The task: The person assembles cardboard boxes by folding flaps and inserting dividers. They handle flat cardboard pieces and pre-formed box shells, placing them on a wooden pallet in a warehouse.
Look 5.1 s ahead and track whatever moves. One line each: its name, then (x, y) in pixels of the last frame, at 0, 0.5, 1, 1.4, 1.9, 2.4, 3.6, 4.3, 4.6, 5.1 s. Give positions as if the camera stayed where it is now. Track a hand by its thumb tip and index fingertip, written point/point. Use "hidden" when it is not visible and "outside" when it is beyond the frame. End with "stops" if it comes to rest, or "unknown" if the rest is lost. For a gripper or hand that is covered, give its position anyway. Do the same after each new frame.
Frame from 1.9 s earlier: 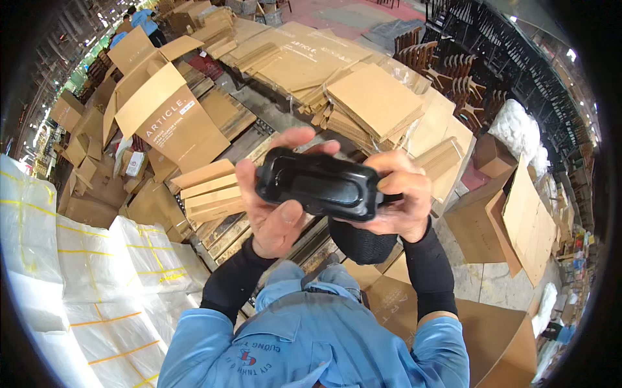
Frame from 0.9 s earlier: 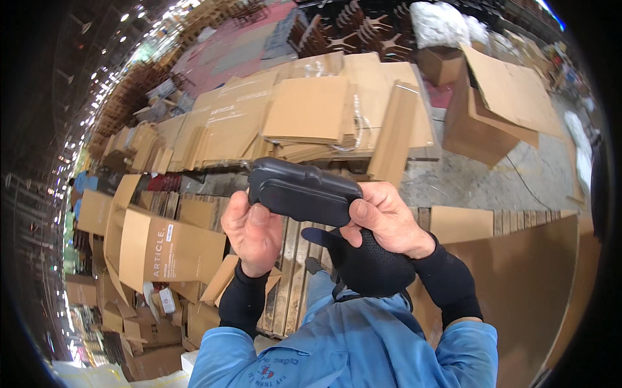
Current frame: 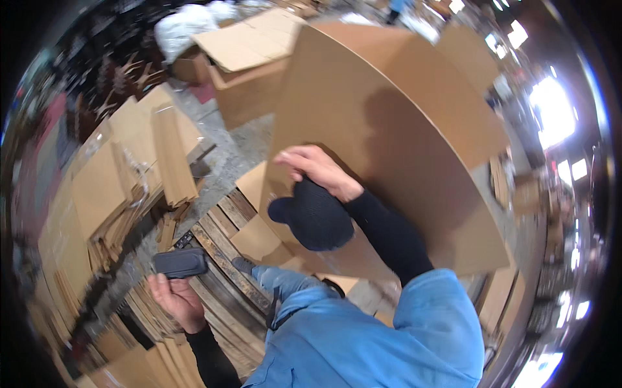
black zippered case: (181, 262) (183, 318) (125, 329) (110, 350) (105, 379) (83, 376) (58, 339) (71, 345) (73, 347) hidden
dark navy baseball cap: (315, 217) (278, 228) (172, 233) (128, 301) (94, 318) (70, 313) (65, 344) (76, 348) (75, 347) (60, 355)
left hand: (159, 274)/(159, 267) (171, 320)/(172, 320) (115, 324)/(118, 326) (103, 347)/(108, 350) (102, 382)/(107, 383) (83, 379)/(86, 382) (83, 366)/(86, 369) (76, 373)/(80, 373) (76, 371)/(81, 372) unknown
right hand: (280, 155)/(277, 168) (252, 183)/(257, 189) (143, 217)/(146, 216) (117, 293)/(120, 292) (87, 315)/(90, 313) (64, 309)/(63, 306) (59, 341)/(61, 341) (73, 347)/(75, 346) (73, 349)/(74, 345) unknown

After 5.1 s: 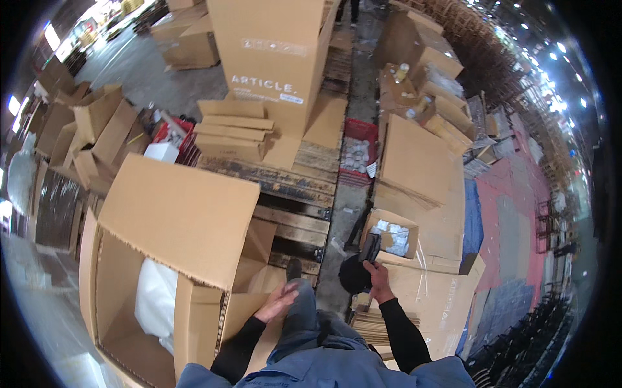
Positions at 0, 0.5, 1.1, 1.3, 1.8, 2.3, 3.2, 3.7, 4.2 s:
black zippered case: (370, 250) (322, 186) (336, 137) (349, 153) (386, 126) (386, 92) (383, 56) hidden hidden
dark navy baseball cap: (355, 275) (326, 231) (315, 158) (327, 159) (368, 98) (346, 77) (371, 44) (409, 51) (429, 92)
left hand: (296, 293)/(295, 282) (302, 215)/(321, 215) (302, 163)/(310, 163) (301, 145)/(315, 149) (350, 79)/(360, 83) (339, 66)/(337, 66) (365, 34)/(368, 41) (394, 46)/(397, 49) (419, 87)/(420, 88)
right hand: (365, 264)/(361, 263) (331, 201)/(323, 204) (342, 147)/(333, 149) (352, 165)/(346, 165) (392, 132)/(380, 129) (350, 78)/(343, 76) (370, 48)/(370, 52) (416, 57)/(422, 56) (358, 95)/(356, 102)

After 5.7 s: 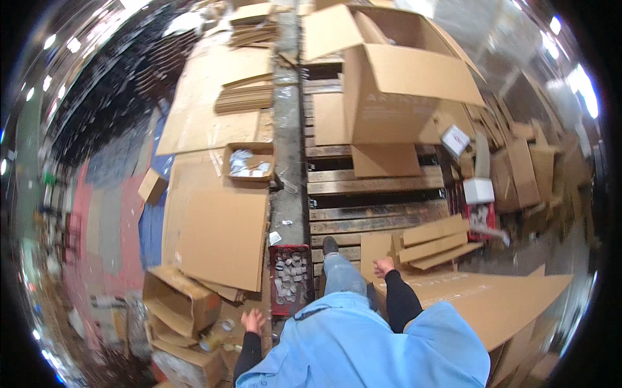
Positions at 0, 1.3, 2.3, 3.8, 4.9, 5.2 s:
open ARTICLE carton lined with honeycomb panels: (398, 82) (385, 52) (387, 68) hidden hidden hidden
left hand: (252, 308)/(246, 308) (339, 55)/(342, 71) (327, 39)/(330, 52) (294, 8)/(292, 14) outside outside
right hand: (371, 261)/(373, 263) (384, 73)/(403, 94) (384, 72)/(398, 76) outside/(339, 2) outside outside

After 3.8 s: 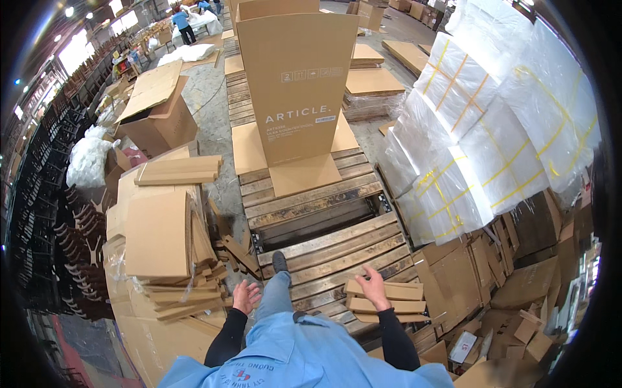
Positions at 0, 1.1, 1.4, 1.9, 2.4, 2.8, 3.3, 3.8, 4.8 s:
tall ARTICLE carton with wrapped stool: (294, 97) (287, 63) (295, 77) (271, 76) (283, 92) (282, 94) (285, 100) (284, 94) (278, 105)
left hand: (244, 282)/(241, 284) (259, 25)/(262, 25) (309, 63)/(305, 66) (205, 67)/(198, 69) (239, 78)/(237, 81) (259, 91)/(257, 88) (280, 101)/(283, 90) (282, 104)/(280, 94) (261, 104)/(248, 99)
right hand: (355, 282)/(361, 271) (310, 25)/(315, 29) (317, 24)/(323, 30) (309, 27)/(316, 34) (307, 36)/(314, 42) (339, 49)/(340, 56) (308, 133)/(318, 127) (304, 74)/(307, 63) (339, 108)/(335, 114)

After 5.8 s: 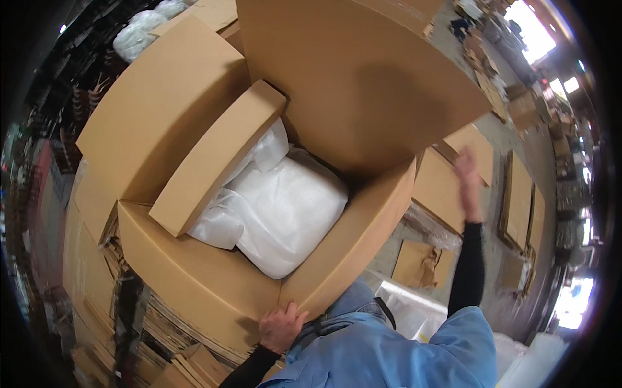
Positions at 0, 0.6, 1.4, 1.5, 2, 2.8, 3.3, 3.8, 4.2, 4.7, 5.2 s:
tall ARTICLE carton with wrapped stool: (267, 199) (248, 200) (330, 121) (300, 146) (268, 140) (312, 173) (336, 192) stops
flat honeycomb cardboard panel: (437, 189) (437, 189) (437, 189) (437, 189) (437, 189) (437, 189) (437, 189) (437, 189) (437, 189) (433, 178) (432, 177)
left hand: (307, 313)/(293, 305) (293, 331)/(281, 322) (313, 294)/(298, 295) (322, 274)/(305, 274) (389, 166)/(376, 155) (332, 39)/(318, 39) (400, 62)/(396, 60) (415, 84)/(416, 84) (432, 85)/(431, 86) (434, 88)/(435, 92) (434, 90)/(435, 92)
right hand: (438, 177)/(441, 159) (331, 251)/(315, 224) (437, 95)/(426, 86) (413, 107)/(403, 103) (382, 133)/(375, 132) (470, 138)/(467, 139) (422, 160)/(420, 166) (411, 169)/(405, 176) (412, 193)/(405, 203) (415, 186)/(409, 192) (414, 186)/(408, 190)

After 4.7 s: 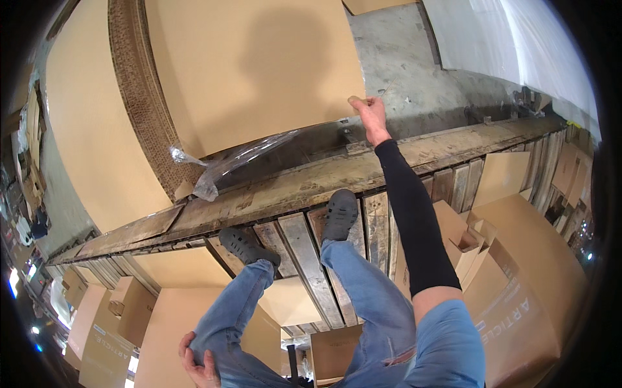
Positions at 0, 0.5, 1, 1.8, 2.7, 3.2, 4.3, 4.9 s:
flat honeycomb cardboard panel: (258, 63) (253, 64) (250, 67) (420, 263) outside (487, 358) outside hidden
left hand: (209, 354)/(197, 338) (208, 351)/(194, 334) (210, 356)/(198, 339) (127, 319)/(119, 296) unknown

